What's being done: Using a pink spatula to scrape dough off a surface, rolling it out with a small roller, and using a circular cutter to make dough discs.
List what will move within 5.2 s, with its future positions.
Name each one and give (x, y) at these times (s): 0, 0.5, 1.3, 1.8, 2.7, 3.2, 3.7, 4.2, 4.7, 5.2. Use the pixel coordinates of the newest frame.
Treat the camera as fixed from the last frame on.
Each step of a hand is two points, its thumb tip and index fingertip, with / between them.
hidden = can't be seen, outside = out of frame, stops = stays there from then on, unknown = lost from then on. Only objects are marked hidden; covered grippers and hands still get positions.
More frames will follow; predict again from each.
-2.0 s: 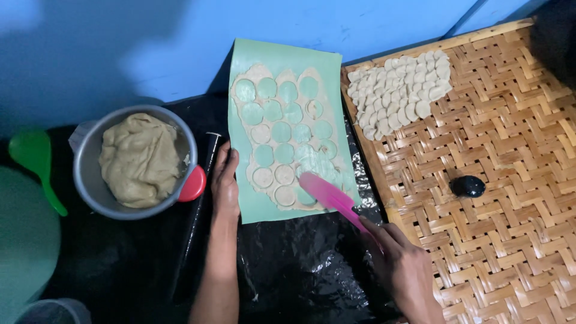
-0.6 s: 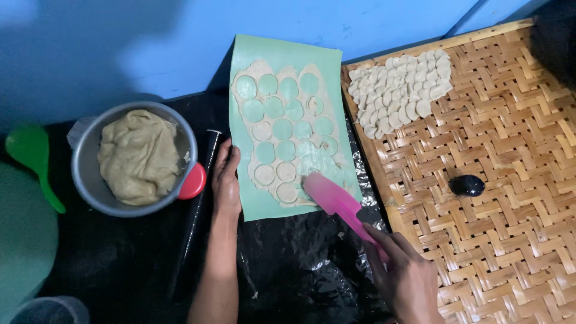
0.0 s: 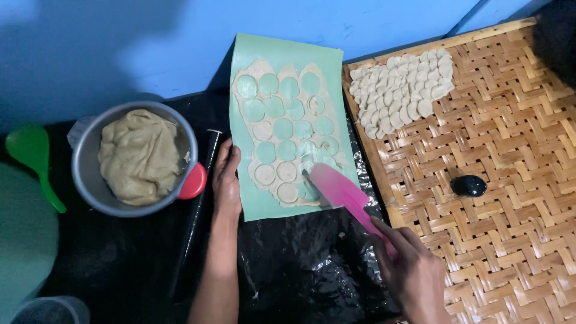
pink spatula: (347, 196) (336, 201) (343, 187) (453, 136) (474, 133) (332, 188) (332, 181) (332, 189) (333, 183) (335, 175)
dough disc: (287, 193) (287, 193) (305, 172) (434, 103) stops
right hand: (373, 239)/(374, 218) (366, 232)/(365, 213) (378, 225)/(373, 213) (449, 178)/(452, 168) (462, 177)/(476, 164) (367, 228)/(367, 210) (358, 220)/(360, 204) (359, 230)/(359, 212) (359, 225)/(359, 207) (358, 217)/(359, 201)

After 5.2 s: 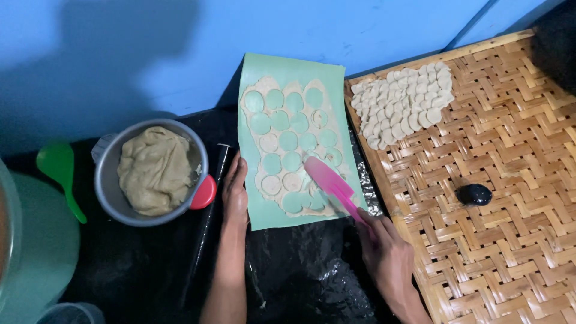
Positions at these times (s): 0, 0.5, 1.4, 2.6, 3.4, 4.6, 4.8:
pink spatula: (335, 185) (335, 202) (340, 198) (332, 196) (333, 193) (456, 133) (457, 139)
dough disc: (292, 182) (292, 182) (292, 182) (292, 182) (299, 175) (443, 103) (439, 110)
right hand: (359, 226)/(360, 210) (363, 246)/(362, 227) (362, 237)/(365, 221) (358, 230)/(361, 218) (365, 231)/(359, 222) (451, 170)/(452, 164) (449, 172)/(459, 167)

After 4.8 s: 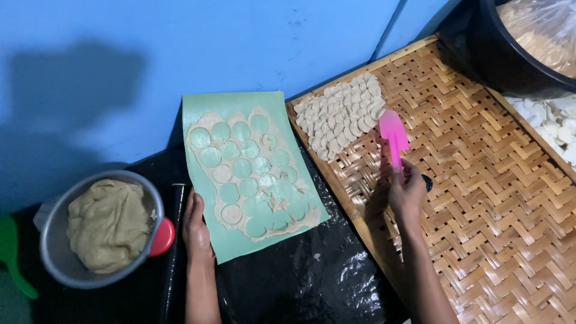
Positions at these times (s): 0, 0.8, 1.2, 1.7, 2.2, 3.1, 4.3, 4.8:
pink spatula: (395, 137) (298, 195) (275, 217) (274, 219) (274, 216) (271, 207) (275, 214) (324, 171)
green plastic sheet: (249, 174) (248, 168) (250, 168) (251, 167) (252, 167) (256, 167) (257, 164) (251, 167)
dough disc: (231, 214) (231, 214) (231, 214) (231, 214) (231, 214) (231, 214) (235, 210) (295, 151)
right hand: (395, 168)/(403, 162) (330, 230)/(330, 215) (312, 248)/(305, 229) (311, 249)/(306, 231) (314, 249)/(305, 229) (307, 243)/(301, 224) (311, 238)/(305, 229) (351, 206)/(346, 196)

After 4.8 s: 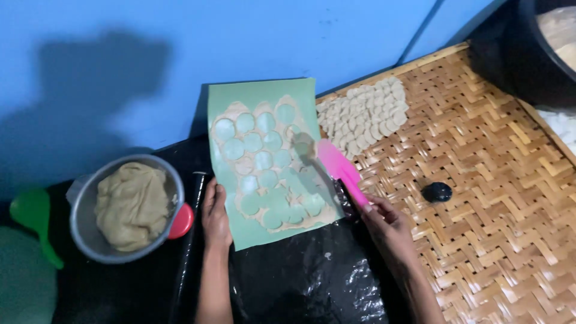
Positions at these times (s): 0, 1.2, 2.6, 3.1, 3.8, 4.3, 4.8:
pink spatula: (342, 171) (438, 132) (286, 178) (284, 177) (283, 170) (291, 178) (289, 173)
dough disc: (315, 148) (411, 112) (406, 116) stops
right hand: (368, 208)/(362, 198) (447, 159)/(452, 154) (314, 214)/(314, 198) (313, 212)/(311, 195) (309, 207)/(308, 191) (317, 215)/(318, 199) (317, 211)/(318, 196)

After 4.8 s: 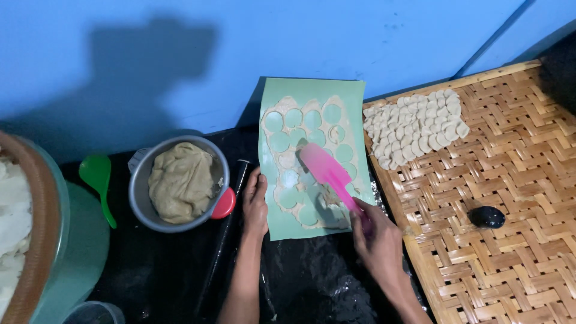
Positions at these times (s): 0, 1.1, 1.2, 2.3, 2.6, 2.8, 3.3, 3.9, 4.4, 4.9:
pink spatula: (330, 173) (323, 163) (328, 161) (323, 162) (331, 175) (328, 174) (325, 175) (363, 171) (444, 171) (403, 182)
green plastic sheet: (315, 158) (315, 158) (315, 158) (316, 159) (316, 158) (317, 160) (318, 161) (319, 165) (319, 168) (323, 167)
dough disc: (286, 160) (286, 160) (286, 160) (286, 160) (286, 160) (286, 160) (295, 159) (337, 147) (425, 141) (379, 156)
right hand: (355, 214)/(357, 200) (349, 200)/(348, 185) (351, 201)/(352, 186) (344, 202)/(348, 187) (355, 212)/(358, 199) (353, 209)/(354, 196) (354, 211)/(348, 199) (392, 216)/(383, 208) (463, 219)/(455, 213) (433, 228)/(424, 218)

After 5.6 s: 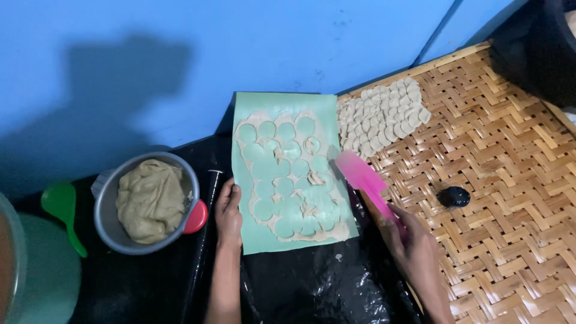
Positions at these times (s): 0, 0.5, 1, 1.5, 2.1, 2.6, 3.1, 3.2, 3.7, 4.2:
pink spatula: (366, 181) (374, 232) (331, 190) (341, 192) (318, 184) (334, 163) (334, 173) (335, 172) (322, 159) (310, 195)
green plastic sheet: (291, 172) (279, 191) (282, 199) (276, 201) (283, 222) (280, 213) stops
leftover dough lattice: (290, 177) (280, 193) (281, 202) (275, 204) (282, 225) (279, 221) stops
left hand: (237, 186)/(244, 177) (229, 217)/(230, 205) (229, 229)/(228, 213) (255, 271)/(229, 233) (244, 297)/(233, 261) (238, 292)/(227, 268) (236, 297)/(222, 269) (237, 297)/(222, 269) (231, 292)/(218, 268) (232, 293)/(220, 267)
right hand: (390, 221)/(394, 206) (413, 270)/(411, 249) (358, 224)/(355, 205) (380, 242)/(374, 214) (350, 218)/(346, 200) (363, 201)/(359, 181) (365, 213)/(361, 193) (364, 215)/(362, 195) (350, 199)/(348, 180) (359, 227)/(343, 201)

